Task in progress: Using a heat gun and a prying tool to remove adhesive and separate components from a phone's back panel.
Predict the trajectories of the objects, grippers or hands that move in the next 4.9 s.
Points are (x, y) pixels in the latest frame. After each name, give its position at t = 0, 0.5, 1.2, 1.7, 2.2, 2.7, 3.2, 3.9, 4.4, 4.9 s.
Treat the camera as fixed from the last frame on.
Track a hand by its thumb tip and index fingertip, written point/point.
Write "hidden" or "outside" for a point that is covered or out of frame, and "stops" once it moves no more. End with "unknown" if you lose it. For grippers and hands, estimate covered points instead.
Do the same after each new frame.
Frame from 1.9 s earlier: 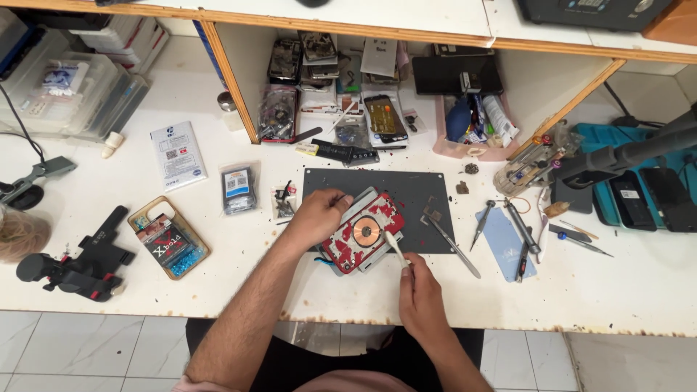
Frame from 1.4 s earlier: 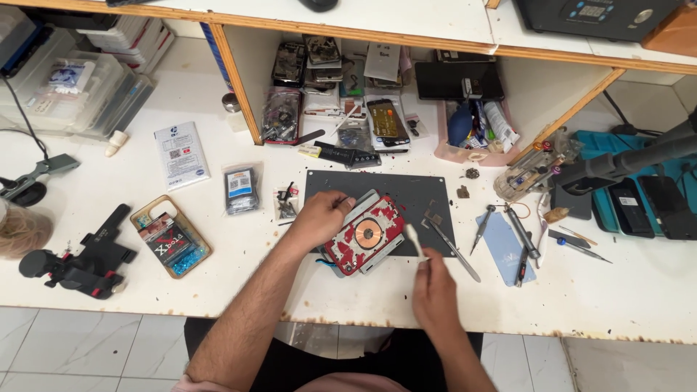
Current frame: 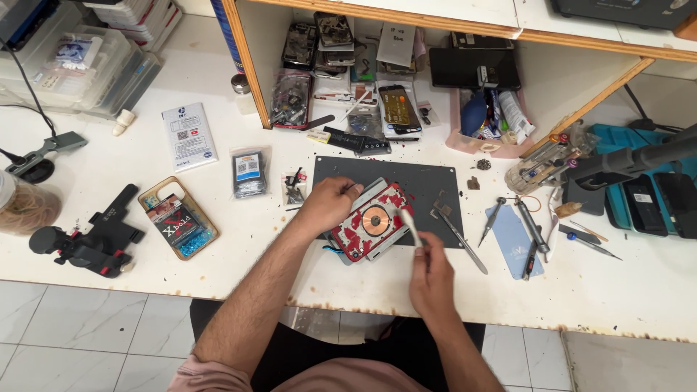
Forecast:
white toothbrush: (417, 240) (405, 220) (437, 243) (427, 250) (418, 258) (420, 251) (433, 241) (431, 228) (445, 231) (420, 207)
right hand: (420, 253)/(416, 235) (409, 228)/(401, 210) (440, 255)/(433, 239) (427, 263)/(421, 246) (423, 269)/(417, 257) (425, 263)/(419, 256) (437, 252)/(433, 243) (430, 238)/(425, 227) (438, 235)/(433, 232) (398, 208)/(399, 209)

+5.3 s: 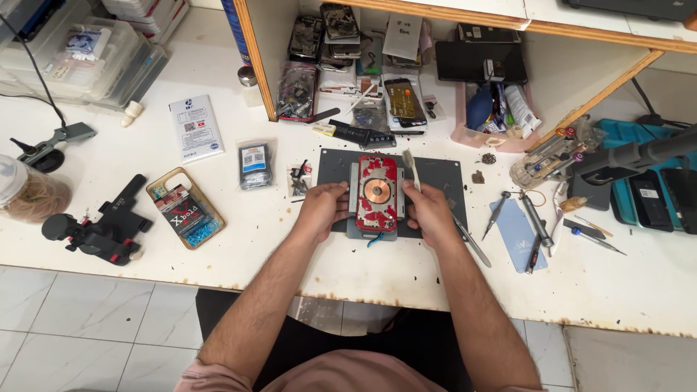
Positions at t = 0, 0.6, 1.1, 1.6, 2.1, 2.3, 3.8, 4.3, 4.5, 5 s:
red phone clamped in a metal holder: (377, 196) (373, 175) stops
white toothbrush: (417, 183) (512, 224) (506, 245) stops
left hand: (347, 183)/(352, 188) (292, 140)/(371, 133) (451, 202)/(469, 162) (455, 189)/(462, 128) (335, 144)/(412, 119) (333, 130)/(416, 121) (359, 145)/(423, 138) (364, 146)/(424, 139) (367, 148)/(426, 140) (339, 151)/(426, 139)
right hand: (403, 184)/(399, 186) (510, 223)/(528, 217) (458, 164)/(431, 152) (466, 165)/(455, 145) (469, 192)/(491, 153) (437, 184)/(442, 168) (436, 181)/(434, 184) (420, 192)/(418, 186) (415, 193)/(412, 192) (439, 196)/(439, 186)

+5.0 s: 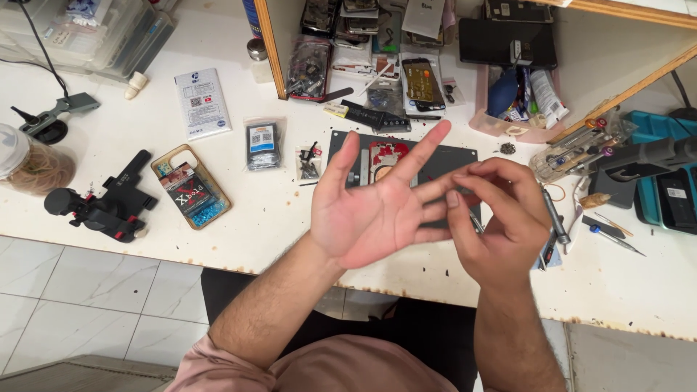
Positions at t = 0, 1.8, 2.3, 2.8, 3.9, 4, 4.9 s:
red phone clamped in a metal holder: (387, 163) (387, 163) (387, 163) (387, 163) (388, 186) stops
black heat gun with hose: (669, 151) (669, 151) hidden hidden (417, 81) (415, 83) (418, 73)
left hand: (353, 133)/(449, 123) (342, 161)/(341, 145) (341, 165)/(338, 154) (492, 173)/(511, 112) (451, 74)/(441, 68) (450, 75)/(440, 66) (451, 62)/(455, 54)

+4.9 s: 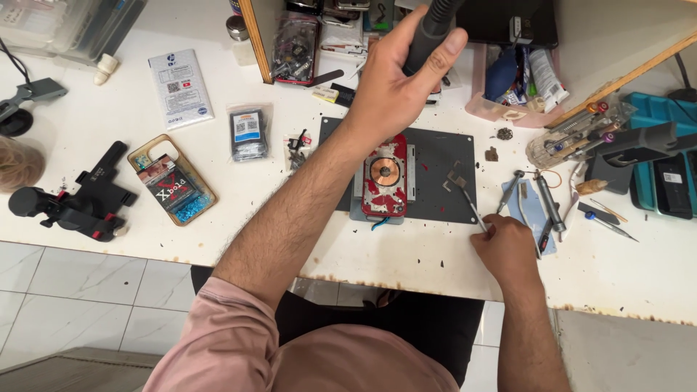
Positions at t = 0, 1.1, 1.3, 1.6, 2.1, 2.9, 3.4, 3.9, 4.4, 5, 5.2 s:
black heat gun with hose: (420, 52) (402, 51) (404, 51) (399, 52) (402, 46) stops
metal scalpel prying tool: (472, 207) (357, 167) (356, 163) (365, 163) (370, 158) (375, 162) (381, 158) (381, 159) (384, 155) (377, 166) (416, 162)
left hand: (458, 40)/(461, 31) (435, 41)/(429, 53) (437, 42)/(432, 53) (433, 42)/(423, 58) (434, 34)/(427, 50) (440, 37)/(433, 48) (442, 36)/(436, 51) (440, 33)/(428, 51) (440, 36)/(433, 51) (444, 38)/(433, 55) (443, 38)/(430, 56)
right hand: (491, 239)/(491, 240) (417, 174)/(396, 160) (417, 174)/(395, 159) (420, 178)/(397, 160) (419, 166)/(405, 152) (424, 171)/(404, 151) (427, 163)/(405, 150) (424, 158)/(408, 148) (432, 162)/(406, 145) (417, 156)/(405, 147) (423, 155)/(433, 168)

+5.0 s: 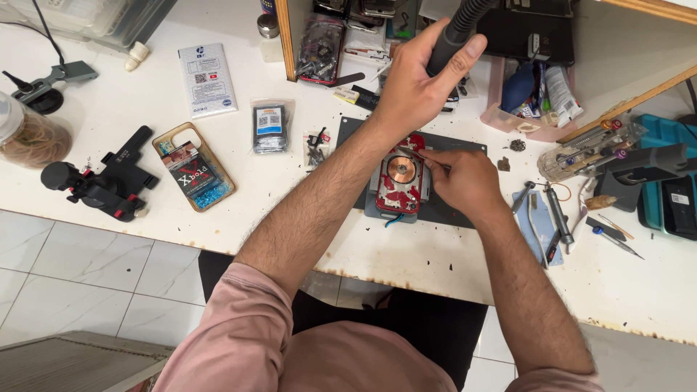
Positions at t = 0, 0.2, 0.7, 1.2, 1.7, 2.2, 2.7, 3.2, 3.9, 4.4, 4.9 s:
red phone clamped in a metal holder: (401, 175) (401, 175) (402, 176) (402, 189) stops
black heat gun with hose: (442, 53) (441, 53) (444, 54) (449, 69) (455, 62) (453, 62) (453, 69) (459, 69) (455, 71) (463, 69) (463, 68)
metal scalpel prying tool: (419, 155) (455, 159) (460, 162) (460, 177) (467, 186) (487, 214) (526, 243) (520, 243) (514, 240) stops
left hand: (479, 45)/(464, 61) (479, 45)/(461, 62) (480, 46)/(467, 60) (483, 64)/(473, 76) (489, 57)/(481, 69) (487, 57)/(477, 71) (487, 64)/(472, 80) (495, 63)/(473, 81) (489, 67)/(475, 81) (496, 64)/(484, 75) (498, 64)/(483, 77)
right hand: (433, 161)/(422, 151) (439, 159)/(448, 173) (432, 175)/(449, 182) (435, 186)/(451, 196) (452, 191)/(459, 210) (492, 217)/(476, 235) (529, 250)/(512, 258) (525, 249)/(507, 256) (517, 248)/(501, 255) stops

